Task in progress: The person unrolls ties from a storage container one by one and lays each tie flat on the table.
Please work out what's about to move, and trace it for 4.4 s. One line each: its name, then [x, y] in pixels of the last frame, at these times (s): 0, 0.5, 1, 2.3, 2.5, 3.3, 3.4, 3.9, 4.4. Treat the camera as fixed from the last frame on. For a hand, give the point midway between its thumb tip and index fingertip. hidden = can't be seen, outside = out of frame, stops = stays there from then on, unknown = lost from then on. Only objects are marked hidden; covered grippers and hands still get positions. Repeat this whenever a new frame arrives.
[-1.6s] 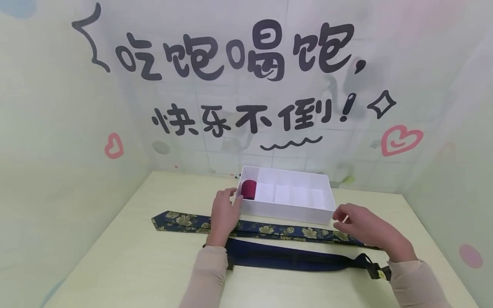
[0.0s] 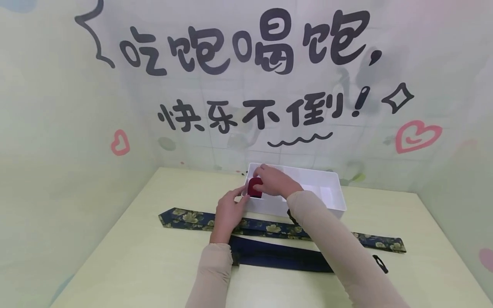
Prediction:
red tie: [254, 187] [250, 187] [251, 187] [255, 182] [255, 182] [270, 199] [273, 207] [285, 236] [275, 267]
right hand: [248, 183] [244, 191] [246, 189] [247, 181] [247, 182] [264, 199] [267, 206] [279, 234] [270, 265]

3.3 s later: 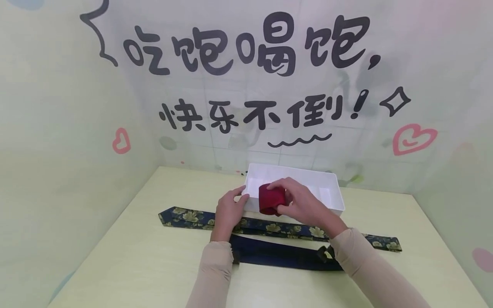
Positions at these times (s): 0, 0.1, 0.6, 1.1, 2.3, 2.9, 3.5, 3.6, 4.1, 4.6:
red tie: [271, 198] [274, 206] [286, 235] [275, 265] [273, 277] [275, 278] [274, 279] [273, 279] [275, 279] [277, 279]
left hand: [240, 190] [240, 190] [240, 189] [240, 189] [255, 230] [259, 273] [260, 273] [260, 274] [253, 274] [252, 274]
right hand: [265, 199] [267, 205] [280, 233] [270, 263] [268, 279] [268, 280] [265, 284] [265, 285] [270, 283] [270, 280]

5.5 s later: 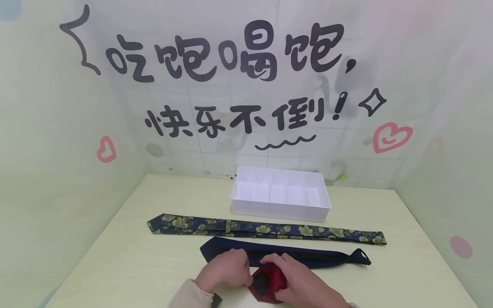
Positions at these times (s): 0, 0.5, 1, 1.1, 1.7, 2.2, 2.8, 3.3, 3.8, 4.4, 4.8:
red tie: [270, 282] [275, 288] [276, 288] [276, 288] [276, 289] [276, 289] [278, 290] [283, 289] [286, 288] stops
right hand: [261, 280] [271, 289] [271, 286] [271, 286] [273, 288] [273, 289] [279, 292] [291, 289] [302, 290] stops

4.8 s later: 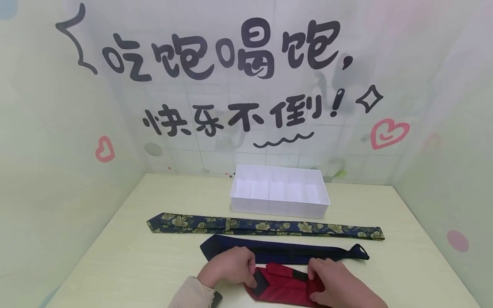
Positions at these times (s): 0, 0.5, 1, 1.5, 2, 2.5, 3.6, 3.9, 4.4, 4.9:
red tie: [288, 286] [291, 287] [297, 287] [301, 288] [301, 288] [304, 287] [313, 291] [313, 291] [299, 288] [266, 285]
left hand: [245, 280] [245, 280] [245, 280] [245, 280] [245, 280] [246, 280] [249, 277] [248, 274] [234, 274] [204, 270]
right hand: [302, 290] [308, 290] [332, 290] [334, 292] [326, 288] [334, 287] [363, 291] [362, 288] [348, 284] [315, 281]

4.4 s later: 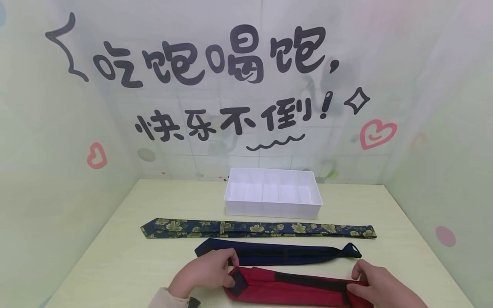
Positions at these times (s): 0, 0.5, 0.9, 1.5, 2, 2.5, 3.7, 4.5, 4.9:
red tie: [293, 288] [260, 286] [246, 286] [247, 286] [250, 287] [256, 287] [263, 287] stops
left hand: [229, 276] [198, 274] [184, 275] [184, 272] [217, 272] [238, 284] stops
right hand: [341, 282] [309, 281] [295, 280] [296, 281] [287, 286] [287, 290] [315, 289] [318, 288] [332, 280]

